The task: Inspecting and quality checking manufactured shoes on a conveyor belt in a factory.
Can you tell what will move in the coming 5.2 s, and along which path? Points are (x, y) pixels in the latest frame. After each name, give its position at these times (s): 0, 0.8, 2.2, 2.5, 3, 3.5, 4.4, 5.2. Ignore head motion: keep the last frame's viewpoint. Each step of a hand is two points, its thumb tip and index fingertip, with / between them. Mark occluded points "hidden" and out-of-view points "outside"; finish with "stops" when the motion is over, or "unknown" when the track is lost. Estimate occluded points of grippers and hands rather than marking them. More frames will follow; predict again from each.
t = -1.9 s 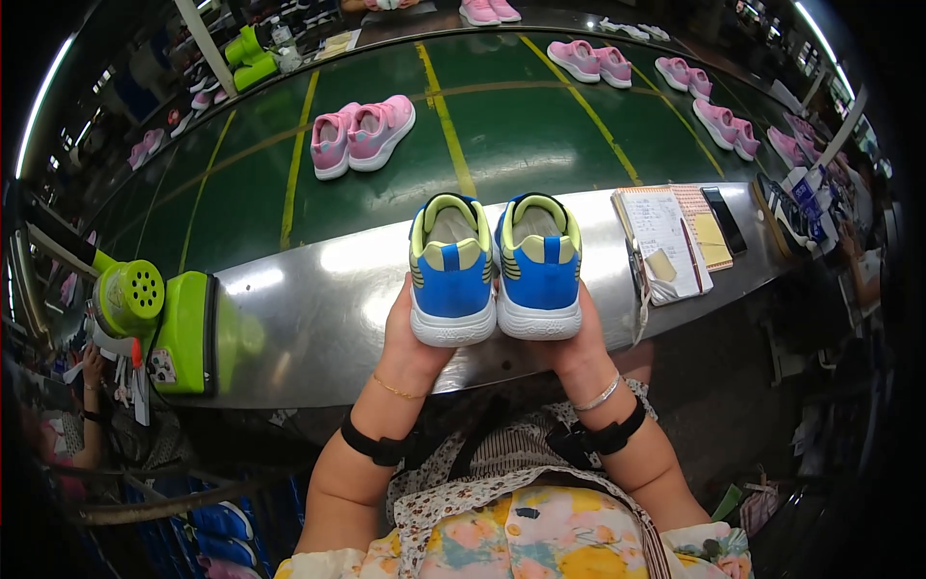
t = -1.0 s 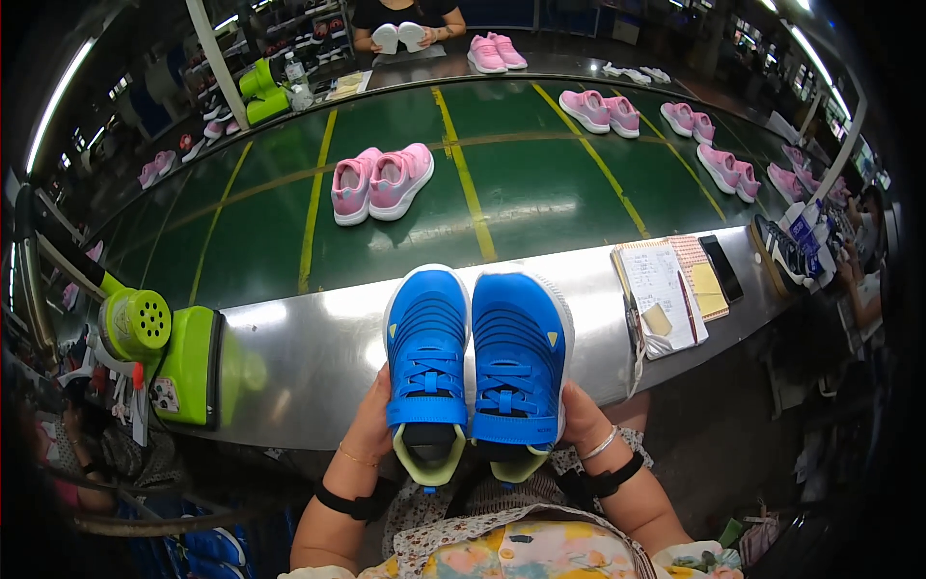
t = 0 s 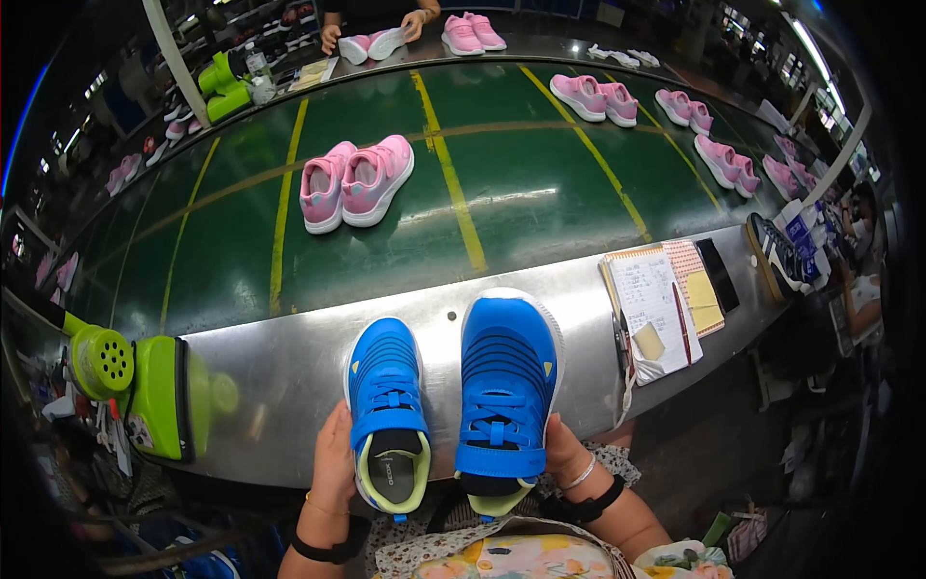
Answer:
blue sneaker, left foot: (386, 413) (414, 410) (425, 396) (427, 388) (433, 381) (436, 378) (435, 395) (419, 397)
blue sneaker, right foot: (508, 398) (474, 374) (489, 360) (495, 356) (498, 356) (500, 361) (498, 374) (494, 391)
dark red pen: (681, 323) (681, 323) (681, 323) (681, 323) (681, 323) (681, 323) (681, 323) (707, 292)
left hand: (344, 405)/(368, 395) (373, 422)/(383, 401) (391, 426)/(420, 410) (395, 442)/(424, 419) (442, 489)/(443, 443) (430, 482)/(434, 452) (417, 479)/(428, 462) (404, 485)/(420, 468)
right hand: (553, 414)/(491, 400) (520, 441)/(518, 398) (489, 496)/(487, 468) (484, 493)/(486, 460) (484, 489)/(486, 451) (474, 489)/(484, 446) (496, 483)/(515, 428) (679, 293)/(683, 289)

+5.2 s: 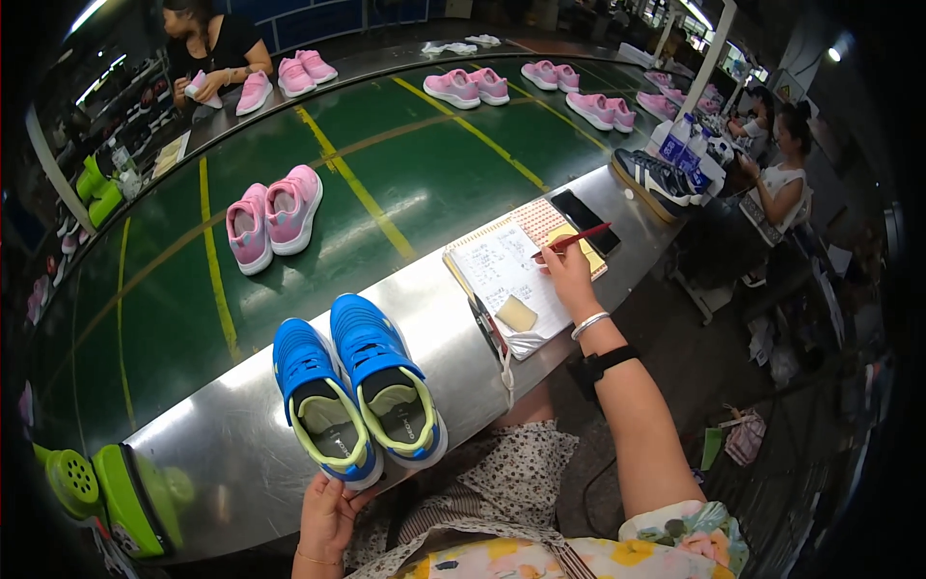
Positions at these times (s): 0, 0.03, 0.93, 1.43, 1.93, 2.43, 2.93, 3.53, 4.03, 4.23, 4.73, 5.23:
blue sneaker, left foot: (324, 401) (323, 402) (321, 403) (320, 404) (319, 405) (320, 405) (315, 406) (374, 376) (386, 363) (380, 366) (312, 388) (288, 432)
blue sneaker, right foot: (386, 379) (386, 379) (386, 379) (386, 379) (386, 379) (371, 384) (374, 368) (426, 296) (436, 285) (429, 290) (379, 389) (341, 424)
dark red pen: (572, 240) (570, 241) (574, 238) (521, 268) stops
left hand: (333, 475)/(347, 461) (333, 476)/(347, 461) (333, 477)/(345, 464) (332, 472)/(348, 460) (324, 486)/(328, 487) (329, 462)/(299, 430) (322, 475)/(299, 437) (319, 480)/(312, 468) (315, 481)/(309, 470) unknown
right hand: (544, 249)/(548, 244) (543, 249)/(547, 244) (543, 245)/(546, 244) (510, 310)/(518, 284) (427, 405)/(423, 381) (406, 469)/(385, 432) (379, 484)/(367, 449) (503, 388)/(452, 341) (499, 366)/(444, 345) (499, 369)/(443, 341) (372, 491)/(362, 436) (407, 424)/(401, 409)

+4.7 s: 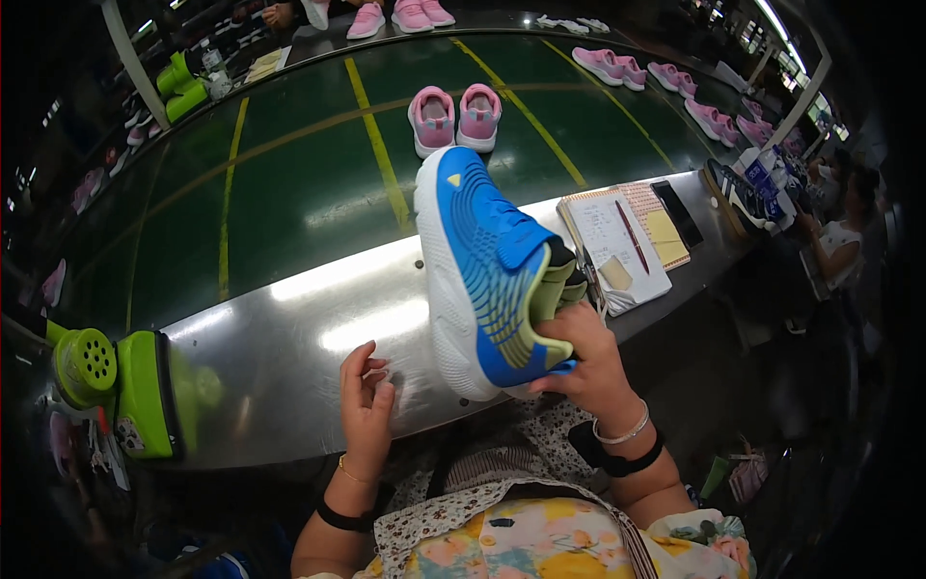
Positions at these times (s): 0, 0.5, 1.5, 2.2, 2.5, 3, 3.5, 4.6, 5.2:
blue sneaker, left foot: (485, 275) (425, 326) (426, 325) (427, 329) (421, 323) (367, 323) (355, 331) stops
blue sneaker, right foot: (557, 287) (500, 320) (502, 316) (501, 317) (499, 316) (552, 300) (543, 305) (475, 310) (472, 313)
left hand: (402, 384)/(383, 350) (408, 363)/(396, 319) (438, 247)/(432, 241) (438, 257)/(431, 260) (407, 349)/(395, 304) (343, 350)/(375, 323) (319, 355)/(323, 319) (466, 411)/(451, 378) (461, 415)/(453, 380)
right hand: (542, 387)/(532, 331) (575, 326)/(571, 311) (494, 241)/(493, 238) (493, 250)/(494, 254) (528, 338)/(529, 300) (577, 325)/(548, 308) (581, 319)/(545, 298) (645, 225)/(643, 222) (641, 223)/(643, 225)

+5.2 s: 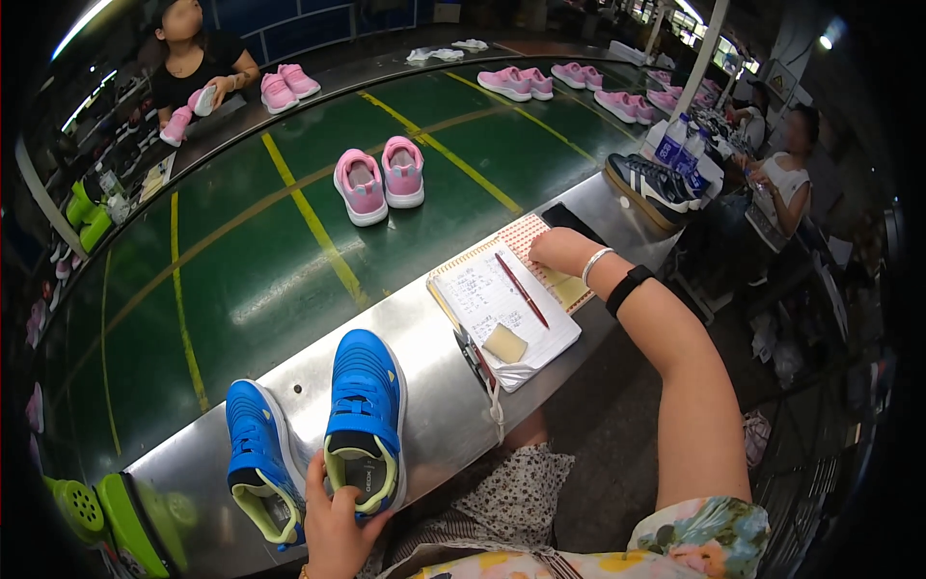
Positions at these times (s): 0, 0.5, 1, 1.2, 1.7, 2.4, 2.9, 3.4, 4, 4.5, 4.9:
blue sneaker, left foot: (265, 462) (265, 462) (265, 462) (265, 462) (265, 462) (264, 452) (265, 446) (238, 441) (308, 465) (314, 474) (307, 475)
blue sneaker, right foot: (366, 423) (363, 422) (344, 402) (323, 397) (311, 403) (337, 436) (350, 427) (323, 453) (346, 442) (329, 428) (315, 417)
left hand: (381, 519)/(358, 494) (379, 509)/(352, 492) (381, 498)/(350, 484) (383, 494)/(344, 488) (382, 495)/(340, 494) (307, 510)/(259, 489) (295, 516)/(271, 516) (261, 512)/(239, 513) (345, 547)/(320, 528) (327, 521)/(298, 502) (297, 537)/(277, 511)
right hand: (542, 260)/(545, 261) (542, 259)/(543, 258) (462, 409)/(455, 402) (420, 456)/(414, 450) (426, 463)/(399, 441) (369, 463)/(367, 412) (384, 443)/(372, 410) (371, 431)/(330, 422) (335, 374)/(335, 340) (355, 515)/(359, 432) (336, 474)/(339, 396)

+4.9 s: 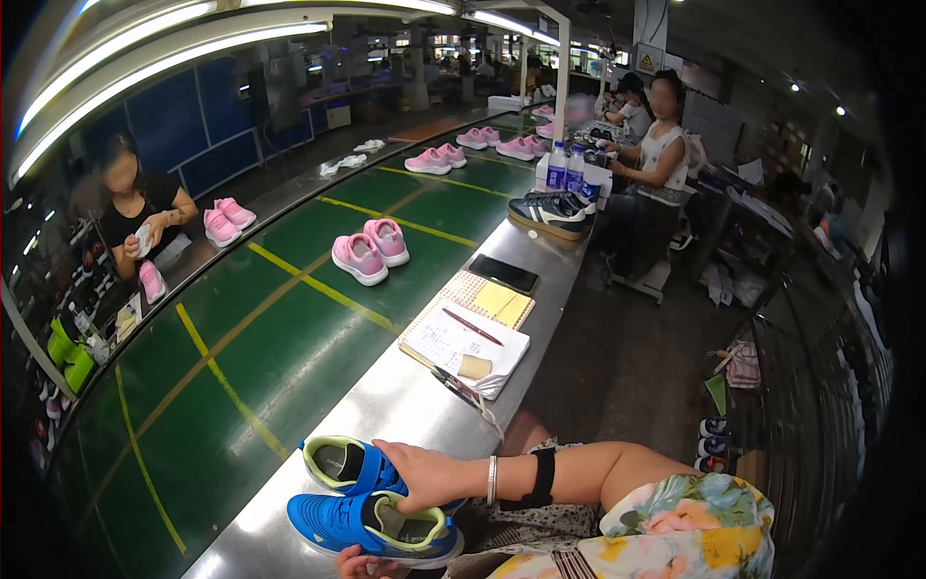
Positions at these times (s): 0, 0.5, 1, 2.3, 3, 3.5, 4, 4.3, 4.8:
blue sneaker, left foot: (370, 527) (349, 503) (352, 438) (210, 282) stops
blue sneaker, right foot: (362, 468) (353, 436) (322, 372) (241, 265) stops
left hand: (386, 574)/(359, 555) outside outside outside outside outside outside outside outside
right hand: (398, 502)/(377, 437) (375, 472)/(376, 428) (330, 410)/(335, 362) (248, 307)/(259, 282) (276, 250)/(274, 217) (302, 358)/(291, 329) (412, 482)/(401, 470) (408, 499)/(395, 487) (401, 495)/(398, 488)

